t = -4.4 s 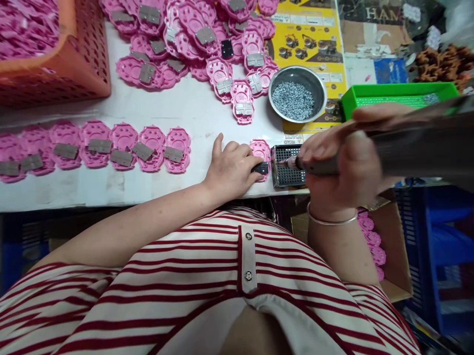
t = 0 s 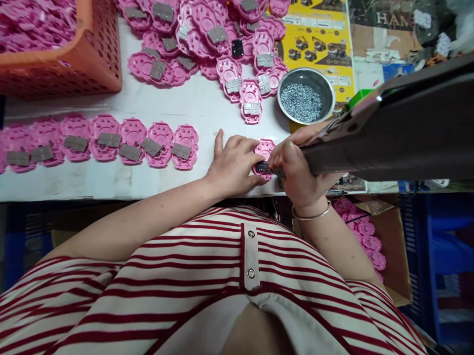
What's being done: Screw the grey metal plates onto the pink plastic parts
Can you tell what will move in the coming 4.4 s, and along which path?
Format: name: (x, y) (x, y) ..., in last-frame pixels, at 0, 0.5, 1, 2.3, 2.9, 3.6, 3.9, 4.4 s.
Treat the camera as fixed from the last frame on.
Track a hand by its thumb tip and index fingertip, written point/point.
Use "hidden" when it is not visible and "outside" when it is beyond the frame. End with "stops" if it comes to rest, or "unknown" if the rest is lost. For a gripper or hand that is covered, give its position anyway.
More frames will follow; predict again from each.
grey electric screwdriver: (413, 163) (432, 162) (425, 151) hidden hidden (408, 162) (376, 173) (341, 177)
pink plastic part with black plate: (264, 160) (265, 162) (265, 162) (265, 160) (265, 161) (256, 94) (252, 58) (252, 58)
pink plastic part with grey plate: (133, 141) (133, 141) (133, 141) (133, 141) (133, 141) (133, 141) (133, 141) (135, 132)
left hand: (263, 172)/(266, 162) (265, 180)/(264, 164) (264, 180)/(263, 164) (266, 179)/(266, 160) (265, 176)/(267, 160) (260, 124)/(254, 97) (206, 152)/(204, 111) (185, 161)/(176, 127)

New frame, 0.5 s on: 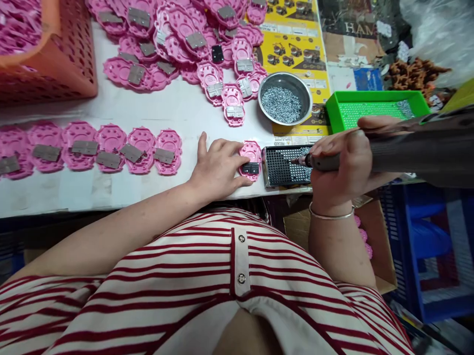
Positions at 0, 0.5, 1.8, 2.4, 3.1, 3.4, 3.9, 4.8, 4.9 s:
grey electric screwdriver: (389, 153) (385, 144) hidden hidden (365, 154) (345, 165) (316, 171) stops
pink plastic part with black plate: (250, 162) (250, 162) (251, 160) (251, 161) (237, 96) (231, 63) stops
pink plastic part with grey plate: (168, 152) (168, 152) (168, 152) (168, 152) (168, 152) (168, 152) (168, 152) (181, 144) (188, 147)
pink plastic part with grey plate: (141, 150) (141, 150) (141, 150) (141, 150) (141, 150) (138, 146) (135, 142) (151, 143) (158, 144)
pink plastic part with grey plate: (111, 149) (111, 149) (111, 149) (111, 149) (111, 149) (111, 149) (113, 137) (124, 136) (132, 137)
left hand: (252, 179)/(250, 164) (251, 179)/(249, 164) (252, 178)/(251, 160) (252, 176)/(253, 160) (243, 125)/(235, 99) (191, 155)/(186, 114) (170, 165)/(158, 131) (188, 166)/(177, 134) (195, 168)/(185, 135)
right hand: (354, 133)/(363, 120) (341, 130)/(350, 118) unknown

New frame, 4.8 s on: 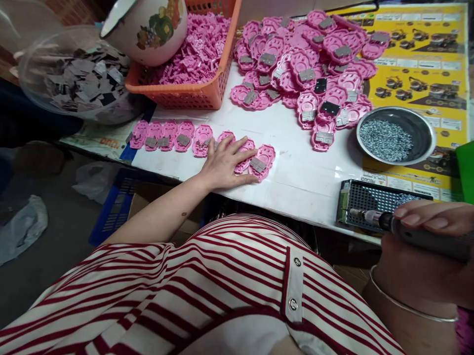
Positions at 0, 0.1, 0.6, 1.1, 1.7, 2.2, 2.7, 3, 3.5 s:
grey electric screwdriver: (430, 239) (430, 239) (429, 239) (441, 249) (447, 252) (426, 240) (446, 256) outside outside
pink plastic part with grey plate: (262, 162) (267, 166) (284, 173) (320, 187) stops
pink plastic part with grey plate: (244, 156) (249, 158) (265, 165) (299, 176) stops
pink plastic part with grey plate: (225, 146) (230, 148) (245, 151) (277, 161) (277, 166) stops
pink plastic part with grey plate: (202, 141) (202, 141) (202, 141) (202, 141) (202, 141) (203, 139) (260, 154) (257, 160) (275, 164)
left hand: (257, 179)/(257, 151) (262, 183)/(262, 154) (279, 194)/(280, 160) (314, 207)/(316, 170) (261, 157)/(265, 154) (210, 149)/(209, 143) (263, 161)/(262, 159) (246, 165)/(248, 156) (279, 180)/(285, 170)
right hand: outside/(431, 234) outside/(428, 234) outside/(436, 246) outside/(435, 243) outside/(452, 253) outside/(448, 243) outside/(457, 253) outside outside

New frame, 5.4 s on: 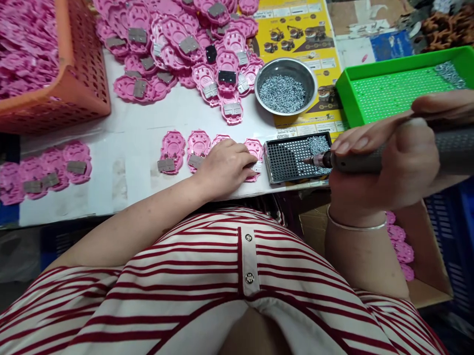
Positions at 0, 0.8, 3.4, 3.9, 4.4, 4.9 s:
grey electric screwdriver: (400, 158) (369, 106) (361, 126) (379, 106) (380, 108) (356, 149)
left hand: (253, 167)/(255, 164) (255, 168)/(254, 167) (248, 163)/(254, 167) (245, 165)/(254, 168) (248, 167)/(255, 164) (266, 175)/(264, 165)
right hand: (407, 112)/(409, 99) (326, 89)/(336, 79) (295, 126)/(300, 100) (336, 88)/(337, 80) (346, 81)/(350, 70) unknown

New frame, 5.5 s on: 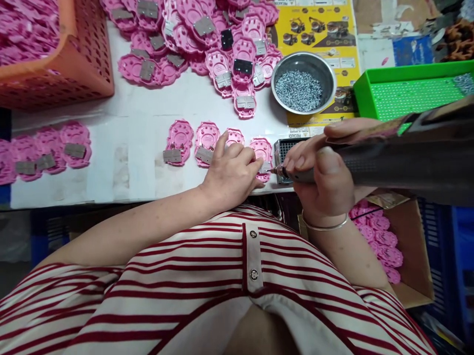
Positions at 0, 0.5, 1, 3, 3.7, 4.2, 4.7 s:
grey electric screwdriver: hidden hidden hidden (373, 157) (409, 141) (437, 129) (432, 112)

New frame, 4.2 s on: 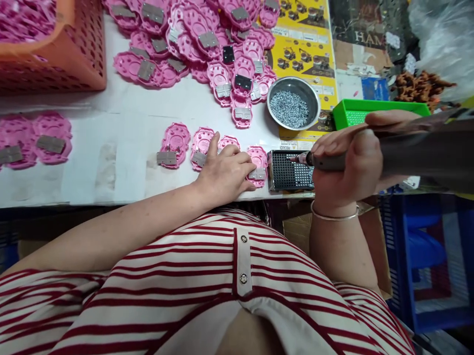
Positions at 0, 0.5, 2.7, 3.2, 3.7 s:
grey electric screwdriver: (393, 156) (389, 142) hidden (384, 189) (378, 191)
pink plastic part with grey plate: (256, 167) (257, 167) (257, 165) (223, 60) (223, 60)
left hand: (254, 181)/(254, 172) (254, 183)/(254, 173) (257, 182)/(258, 166) (235, 116)/(234, 90) (221, 152)/(227, 156)
right hand: (353, 134)/(361, 119) (343, 129)/(351, 117) unknown

